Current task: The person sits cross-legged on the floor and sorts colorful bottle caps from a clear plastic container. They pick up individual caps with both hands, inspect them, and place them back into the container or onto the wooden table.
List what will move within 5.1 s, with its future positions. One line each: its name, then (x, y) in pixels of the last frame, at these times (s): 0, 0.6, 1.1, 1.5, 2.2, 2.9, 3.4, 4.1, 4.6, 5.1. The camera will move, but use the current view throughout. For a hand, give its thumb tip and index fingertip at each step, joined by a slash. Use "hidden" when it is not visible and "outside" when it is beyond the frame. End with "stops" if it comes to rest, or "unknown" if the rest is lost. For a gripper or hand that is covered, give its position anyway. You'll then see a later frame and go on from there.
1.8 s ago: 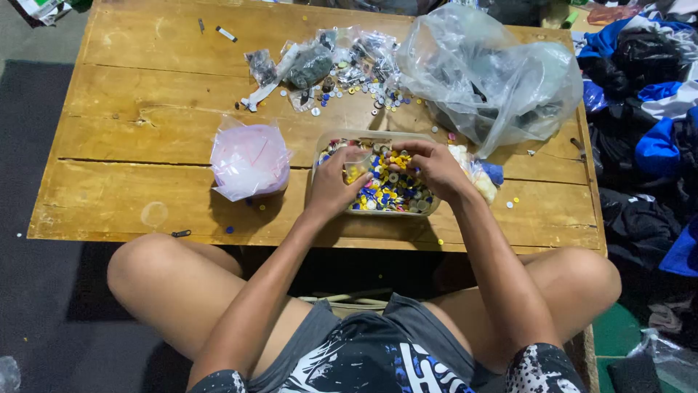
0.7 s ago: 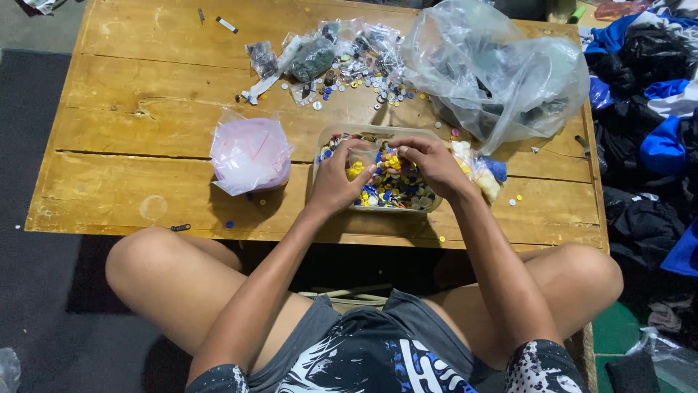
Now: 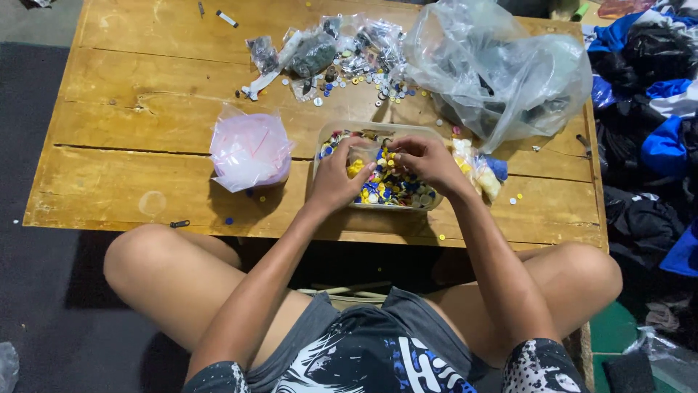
small clear plastic bag of yellow buttons: (359, 163) (361, 164) (356, 159) (351, 155) (346, 154) (334, 143) (328, 139) (336, 144) (347, 150) (348, 153)
left hand: (375, 167)/(367, 141) (377, 169)/(370, 144) (377, 157)/(369, 149) (365, 148)/(365, 141) (357, 145)/(360, 139) (343, 138)/(348, 133) (334, 129)/(342, 126) (344, 136)/(350, 133) (356, 146)/(357, 138) (357, 147)/(358, 140)
right hand: (396, 157)/(391, 145) (399, 148)/(396, 141) (407, 146)/(402, 140) (400, 153)/(394, 149) (398, 151)/(394, 142) (391, 151)/(383, 142) (388, 153)/(380, 144) (383, 176)/(376, 177) (368, 197)/(365, 190) (379, 173)/(366, 168)

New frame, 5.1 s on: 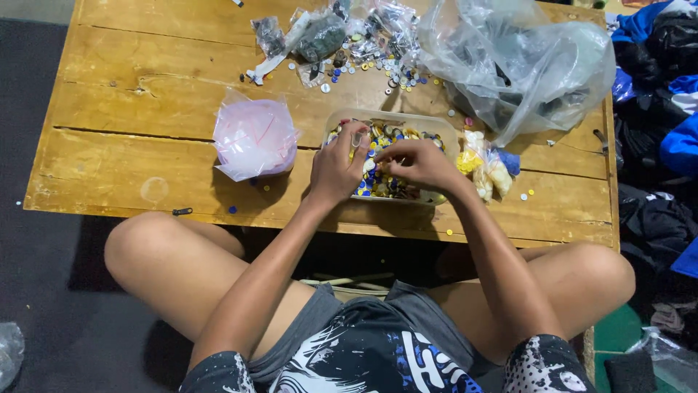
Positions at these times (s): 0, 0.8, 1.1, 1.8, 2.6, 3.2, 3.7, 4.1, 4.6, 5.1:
small clear plastic bag of yellow buttons: (357, 143) (362, 147) (362, 148) (365, 149) (376, 163) stops
left hand: (367, 137)/(367, 129) (372, 142)/(371, 133) (373, 144)/(371, 134) (376, 147)/(373, 136) (384, 175)/(385, 156) (383, 175)/(384, 159) (383, 174)/(384, 158) (374, 169)/(381, 155) (385, 164)/(382, 154) (384, 167)/(381, 156)
right hand: (387, 165)/(374, 159) (397, 154)/(393, 140) (389, 160)/(386, 146) (402, 156)/(393, 145) (408, 147)/(396, 130) (399, 146)/(391, 135) (400, 144)/(398, 134) (425, 143)/(417, 136) (415, 165)/(413, 151) (416, 149)/(407, 143)

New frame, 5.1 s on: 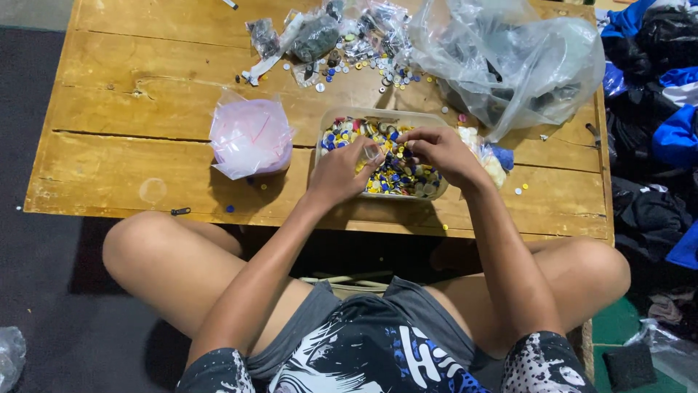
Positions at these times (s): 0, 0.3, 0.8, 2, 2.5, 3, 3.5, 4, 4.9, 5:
left hand: (378, 164)/(375, 153) (379, 164)/(375, 153) (378, 162)/(374, 151) (378, 169)/(374, 157) (376, 172)/(374, 157) (378, 156)/(376, 151) (379, 153)/(376, 148) (380, 153)/(378, 148) (376, 146)/(376, 140) (375, 144)/(376, 142)
right hand: (410, 146)/(400, 141) (400, 156)/(398, 140) (407, 146)/(399, 139) (384, 145)/(374, 137) (386, 147)/(371, 138) (398, 152)/(390, 146) (391, 167)/(381, 159) (407, 145)/(399, 134) (400, 177)/(389, 166) (397, 175)/(387, 167)

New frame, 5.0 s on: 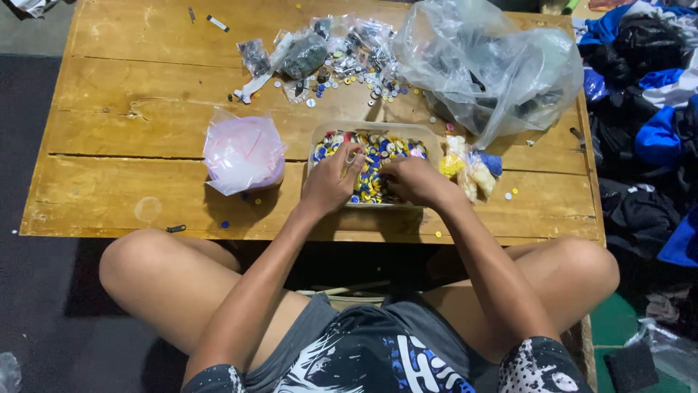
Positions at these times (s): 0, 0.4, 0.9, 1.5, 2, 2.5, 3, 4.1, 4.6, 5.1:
small clear plastic bag of yellow buttons: (351, 162) (351, 161) (352, 162) (361, 170) (362, 172) (360, 171) (357, 168) (358, 170) (364, 175) (366, 178)
left hand: (364, 156)/(366, 153) (364, 156)/(365, 154) (368, 158)/(366, 156) (372, 180)/(369, 169) (374, 182)/(371, 171) (375, 182)/(370, 168) (372, 179)/(368, 166) (374, 179)/(369, 165) (373, 191)/(372, 171) (376, 188)/(372, 171)
right hand: (388, 185)/(379, 177) (394, 157)/(384, 151) (385, 165)/(382, 153) (385, 149)/(379, 144) (369, 165)/(369, 159) (381, 161)/(373, 157) (407, 137)/(396, 131) (396, 163)/(391, 158) (388, 171)/(373, 159) (389, 166)/(373, 156)

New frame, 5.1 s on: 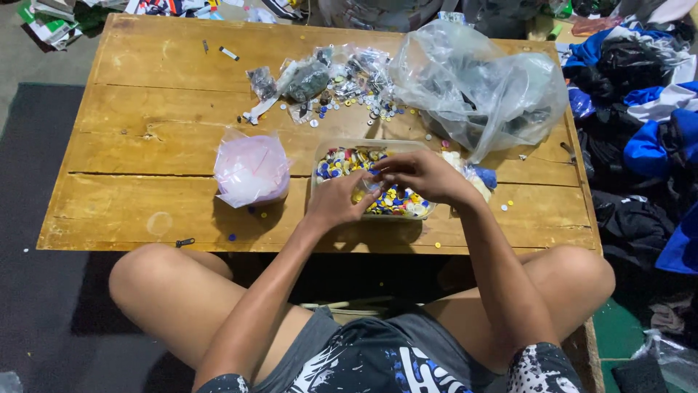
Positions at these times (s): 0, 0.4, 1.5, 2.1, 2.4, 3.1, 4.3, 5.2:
small clear plastic bag of yellow buttons: (366, 188) (365, 188) (351, 175) (352, 174) (352, 174) (353, 175) (366, 184) (361, 183)
left hand: (376, 197)/(372, 182) (377, 195)/(373, 183) (364, 170)/(365, 167) (363, 171)/(364, 169) (363, 171)/(365, 169) (363, 173)/(363, 170) (362, 199)/(365, 175) (362, 195)/(371, 174)
right hand: (388, 177)/(373, 167) (391, 167)/(379, 158) (391, 191)/(382, 188) (399, 173)/(388, 167) (386, 184)/(380, 176) (388, 172)/(382, 168) (375, 175)/(366, 171) (373, 183)/(371, 177)

